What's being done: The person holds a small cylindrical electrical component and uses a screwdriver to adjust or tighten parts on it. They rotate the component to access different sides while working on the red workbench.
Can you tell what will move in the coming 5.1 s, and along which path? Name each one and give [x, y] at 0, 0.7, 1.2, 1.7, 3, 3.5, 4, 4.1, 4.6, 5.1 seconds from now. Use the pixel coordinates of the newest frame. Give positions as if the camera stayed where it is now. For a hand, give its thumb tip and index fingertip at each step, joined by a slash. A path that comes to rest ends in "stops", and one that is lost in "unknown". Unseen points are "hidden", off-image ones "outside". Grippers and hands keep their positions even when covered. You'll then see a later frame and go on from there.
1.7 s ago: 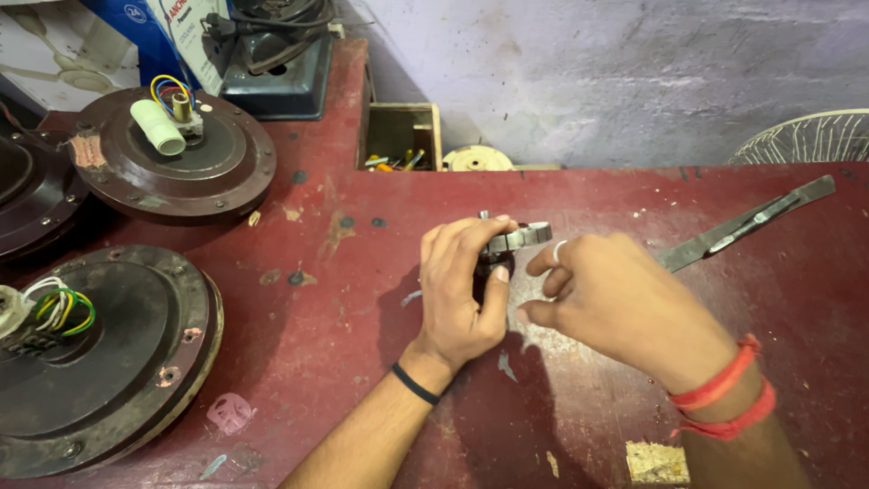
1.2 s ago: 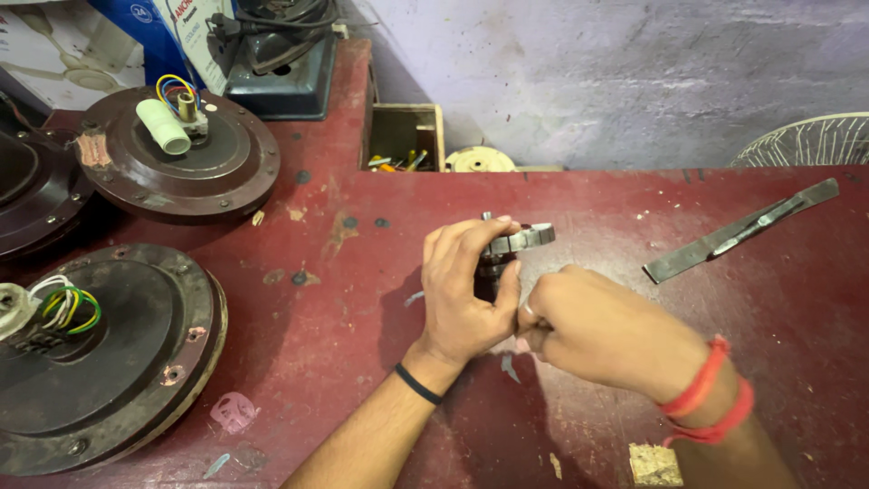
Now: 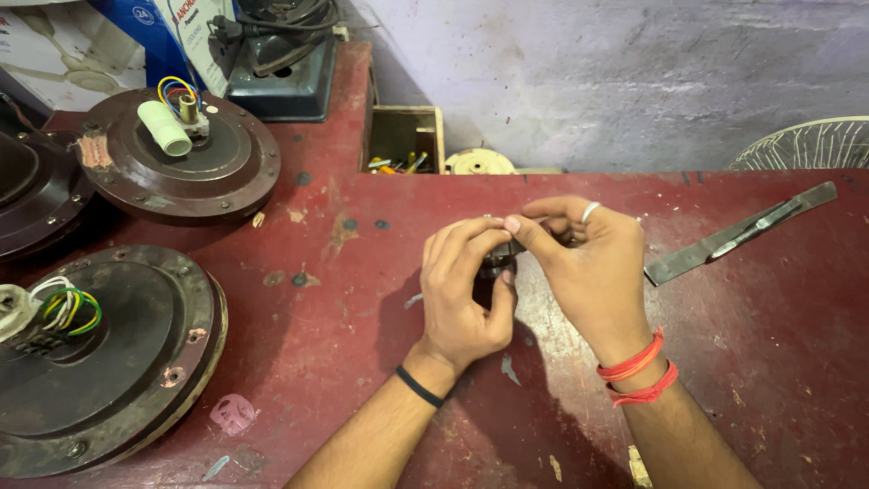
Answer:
round fan motor stator with copper coils and shaft: [500, 250] [499, 249] [500, 249] [501, 249] [515, 299] [519, 310] [502, 298] [499, 300] [492, 301] [494, 279]
thin copper wire: hidden hidden hidden hidden [556, 466] [588, 488] [550, 464] [540, 464] hidden hidden
left hand: [502, 276]/[506, 236] [505, 264]/[501, 232] [507, 264]/[505, 237] [506, 265]/[504, 230] [517, 322]/[514, 288] [519, 342]/[518, 297] [498, 331]/[484, 283] [500, 328]/[486, 284] [498, 314]/[491, 290] [480, 299]/[490, 260]
right hand: [516, 220]/[522, 216] [538, 258]/[539, 254] [527, 296]/[537, 299] [545, 300]/[549, 280] [537, 320]/[539, 288] [542, 336]/[548, 287] [517, 343]/[542, 321] [508, 348]/[523, 339] [498, 450]/[509, 454] [515, 358]/[519, 341]

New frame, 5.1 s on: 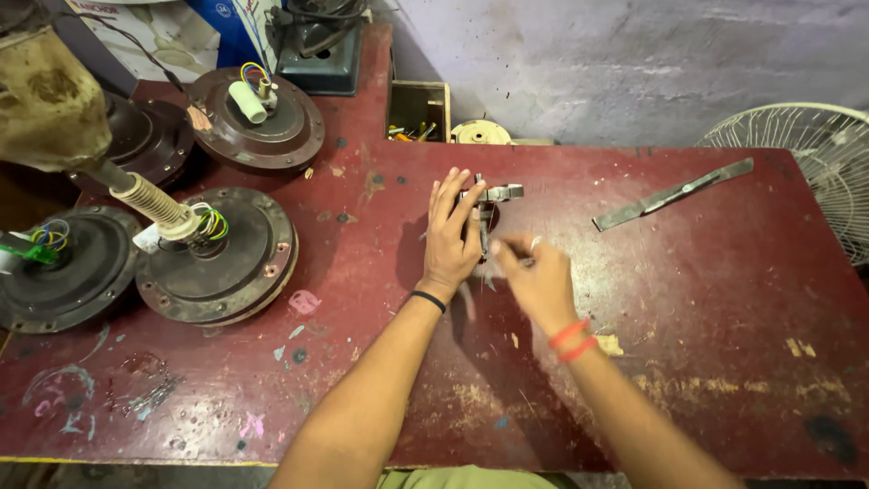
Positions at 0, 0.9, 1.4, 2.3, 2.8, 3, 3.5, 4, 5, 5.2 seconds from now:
left hand: [475, 209]/[482, 182] [477, 228]/[488, 214] [479, 230]/[473, 179] [474, 206]/[469, 181] [482, 208]/[472, 185] [482, 208]/[472, 185] [478, 208]/[470, 187] [469, 201]/[465, 167] [472, 189]/[475, 172] [432, 101]/[435, 82]
right hand: [496, 248]/[500, 240] [496, 241]/[494, 235] [489, 174]/[493, 168] [486, 207]/[490, 203] [494, 205]/[498, 202] [496, 212]/[500, 212] [511, 249]/[511, 247] [491, 207]/[487, 169] [497, 227]/[515, 185] [494, 248]/[512, 202]

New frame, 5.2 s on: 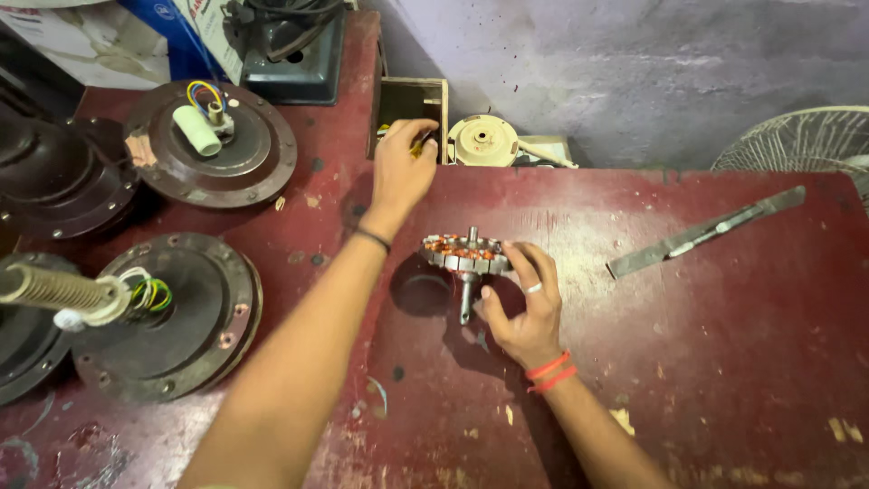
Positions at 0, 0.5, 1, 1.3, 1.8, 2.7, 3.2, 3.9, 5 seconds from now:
round fan motor stator with copper coils and shaft: [470, 257] [460, 299] [470, 277] [491, 229] [491, 229] [474, 230] stops
yellow and black screwdriver: hidden hidden [408, 61] [423, 87] [568, 189] [578, 223] [542, 240] [531, 235] [476, 143]
left hand: [429, 142]/[433, 124] [436, 158]/[422, 154] [415, 88]/[431, 79] [429, 131]/[446, 107] [504, 223]/[518, 200] [481, 245]/[473, 221] [476, 245]/[470, 221] [481, 243]/[475, 223] [477, 241]/[465, 221]
right hand: [491, 290]/[508, 245] [482, 357]/[505, 311] [502, 329]/[517, 279] [532, 265]/[569, 223] [545, 204]/[559, 192] [573, 238]/[584, 229] [540, 266]/[551, 254] [535, 255]/[545, 251] [511, 176]/[518, 179]

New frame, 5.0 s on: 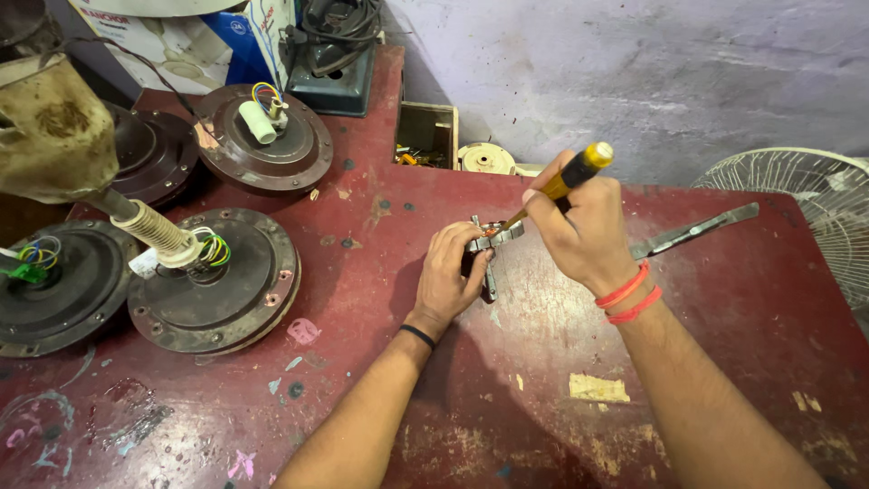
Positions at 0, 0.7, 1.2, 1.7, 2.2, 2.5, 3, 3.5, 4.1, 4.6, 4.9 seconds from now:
round fan motor stator with copper coils and shaft: [486, 240] [485, 237] [486, 238] [487, 239] [496, 235] [507, 237] [499, 239] [491, 240] stops
yellow and black screwdriver: [553, 189] [531, 166] [515, 134] [537, 136] [559, 274] [542, 306] stops
left hand: [488, 253]/[477, 231] [488, 251]/[478, 230] [489, 252]/[479, 230] [488, 253]/[479, 231] [508, 257]/[496, 230] [518, 250]/[515, 229] [504, 250]/[503, 227] [499, 254]/[493, 230] [476, 257]/[485, 223] [481, 277]/[497, 259] [490, 281]/[497, 264]
right hand: [534, 191]/[540, 194] [517, 186]/[529, 190] [494, 193]/[495, 182] [519, 161]/[523, 163] [551, 302]/[559, 306] [535, 284]/[540, 279] [511, 263]/[509, 262] [508, 325]/[497, 320] [491, 270]/[507, 262] [492, 297]/[493, 288] [506, 320]/[504, 312]

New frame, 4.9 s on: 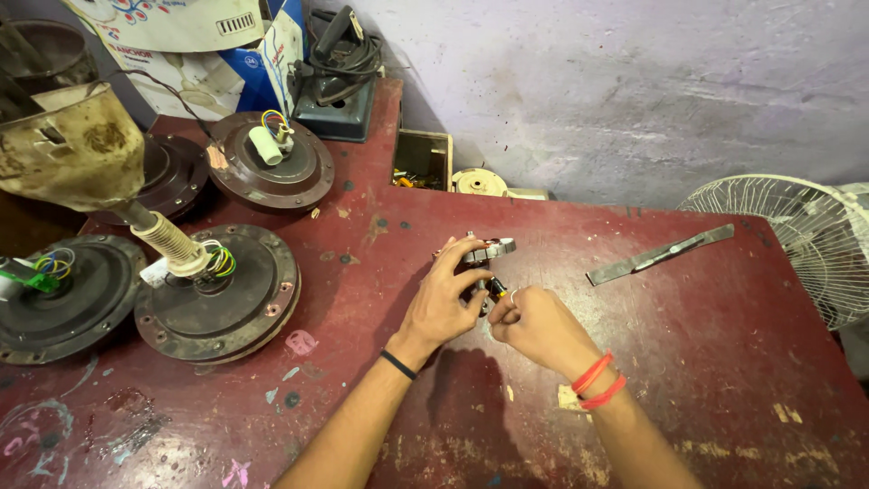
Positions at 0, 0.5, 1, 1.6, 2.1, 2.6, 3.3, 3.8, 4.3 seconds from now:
left hand: [483, 293]/[490, 277] [487, 283]/[487, 272] [483, 269]/[486, 243] [491, 259]/[491, 247] [483, 265]/[486, 245] stops
right hand: [499, 331]/[498, 323] [505, 301]/[506, 300] [498, 254]/[500, 257] [505, 256]/[504, 259] [501, 251]/[503, 253] [497, 246]/[502, 245] [502, 240]/[506, 243] [504, 271]/[507, 271] [497, 281]/[499, 282]

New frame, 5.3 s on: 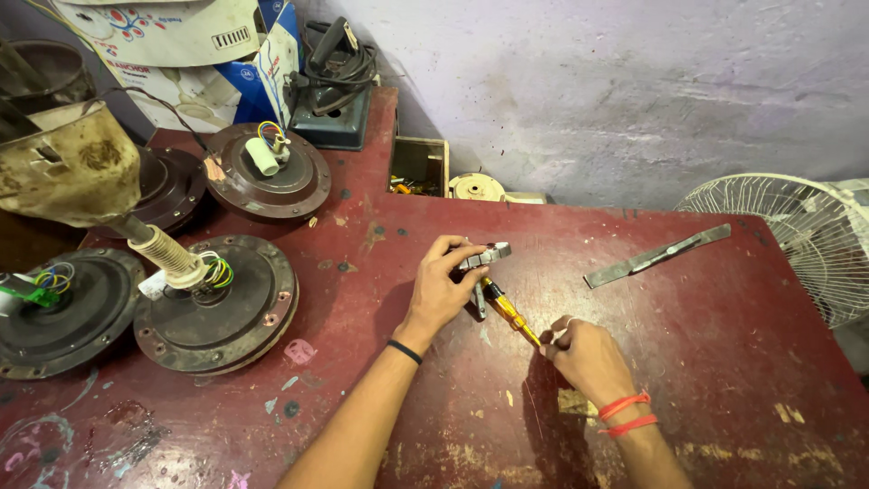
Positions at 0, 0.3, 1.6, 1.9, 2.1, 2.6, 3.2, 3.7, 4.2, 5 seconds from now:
yellow and black screwdriver: [517, 321] [523, 324] [578, 278] [576, 281] [610, 279] [546, 197] [532, 178] [592, 213] [534, 313] [498, 308]
right hand: [546, 350]/[554, 335] [548, 361]/[548, 354] [530, 267]/[536, 268] [524, 268]/[531, 269] [543, 260]/[548, 262] [506, 221]/[513, 221] [500, 208]/[502, 205] [559, 220]/[558, 229] [527, 338]/[549, 346] [497, 324]/[491, 325]

